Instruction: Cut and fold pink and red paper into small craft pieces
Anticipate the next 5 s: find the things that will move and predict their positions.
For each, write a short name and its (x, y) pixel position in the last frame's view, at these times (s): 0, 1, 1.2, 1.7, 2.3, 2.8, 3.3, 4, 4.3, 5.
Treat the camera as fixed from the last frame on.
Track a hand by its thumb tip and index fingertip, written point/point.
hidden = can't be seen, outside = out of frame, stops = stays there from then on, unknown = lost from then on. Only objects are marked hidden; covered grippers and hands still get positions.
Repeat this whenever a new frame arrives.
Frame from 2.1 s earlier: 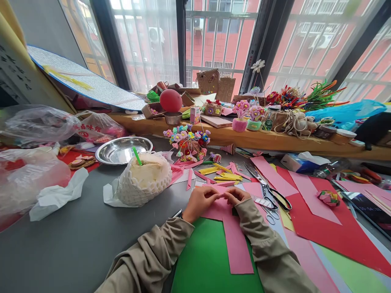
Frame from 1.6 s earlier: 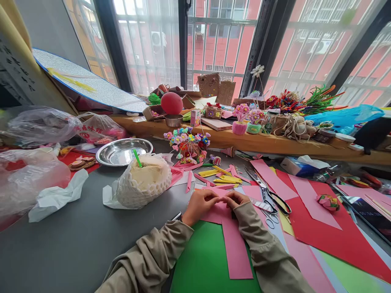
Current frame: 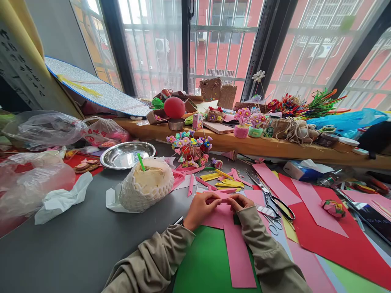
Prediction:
pink paper rectangle: (239, 257) (239, 257) (238, 251) (222, 199) (222, 192) (218, 193) (216, 194) (214, 196) (226, 215) (226, 222)
narrow folded pink paper strip: (224, 200) (226, 192) (226, 192) hidden hidden hidden hidden hidden (226, 194) (226, 194)
left hand: (222, 201)/(223, 203) (238, 247)/(236, 216) (237, 242)/(235, 218) (212, 189)/(213, 192) (218, 194)/(215, 198) (216, 192)/(215, 195) (213, 187)/(214, 196) (216, 191)/(216, 196) (227, 206)/(225, 213) (229, 210)/(223, 218)
right hand: (228, 198)/(227, 200) (237, 191)/(232, 193) (239, 190)/(233, 192) (243, 189)/(233, 191) (231, 196)/(230, 192) (231, 201)/(224, 189) (228, 202)/(219, 191) (225, 206)/(219, 197) (227, 201)/(224, 199) (227, 201)/(229, 205)

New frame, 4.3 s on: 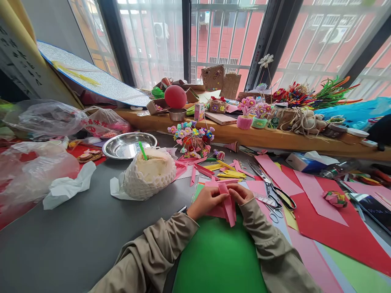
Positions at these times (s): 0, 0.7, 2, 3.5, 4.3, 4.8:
pink paper rectangle: (227, 203) (228, 209) (222, 197) (222, 187) (224, 191) (224, 194)
left hand: (229, 195)/(226, 201) (230, 199)/(224, 206) (223, 187)/(222, 195) (220, 184)/(219, 185) (223, 189)/(224, 191) (221, 187)/(223, 190)
right hand: (229, 190)/(226, 188) (229, 190)/(230, 194) (223, 194)/(226, 200) (229, 187)/(228, 190) stops

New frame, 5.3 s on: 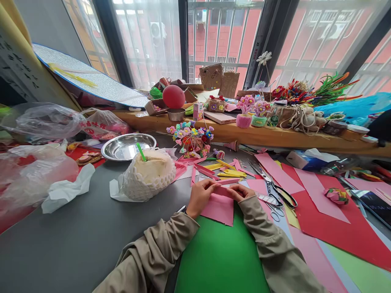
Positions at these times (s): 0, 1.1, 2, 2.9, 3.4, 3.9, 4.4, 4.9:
pink paper rectangle: (222, 191) (223, 192) (224, 185) (216, 183) (209, 179) (219, 179) (222, 181) (229, 192)
small silver scissors: (274, 212) (274, 212) (274, 212) (274, 212) (274, 212) (272, 208) (270, 201) (256, 176)
clear plastic ruler: (266, 198) (266, 198) (266, 198) (266, 198) (257, 193) (253, 191) stops
left hand: (219, 184)/(220, 188) (223, 189)/(223, 191) (216, 180)/(216, 181) (220, 183)/(221, 188) (214, 179)/(214, 179) (219, 183)/(218, 187) (222, 185)/(218, 188) (228, 195)/(223, 197)
right hand: (228, 189)/(228, 190) (228, 189)/(226, 190) (234, 184)/(231, 185) (225, 190)/(225, 196) (272, 202)/(273, 204) (275, 218)/(274, 212) (270, 209)/(277, 216) (246, 181)/(249, 185)

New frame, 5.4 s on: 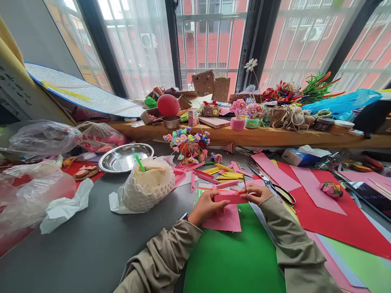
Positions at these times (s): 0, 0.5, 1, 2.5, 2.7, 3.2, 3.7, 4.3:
pink paper rectangle: (230, 199) (231, 196) (216, 186) (211, 177) stops
small silver scissors: (246, 187) (245, 185) (235, 189) (222, 204) stops
left hand: (230, 200)/(226, 204) (229, 199)/(228, 201) (221, 188)/(222, 194) (213, 184)/(215, 192) (214, 184)/(215, 193) (217, 186)/(217, 194) stops
right hand: (241, 195)/(238, 192) (242, 194)/(245, 197) (227, 195)/(228, 199) (217, 214)/(228, 218) (218, 214)/(229, 220) (224, 213)/(227, 227) stops

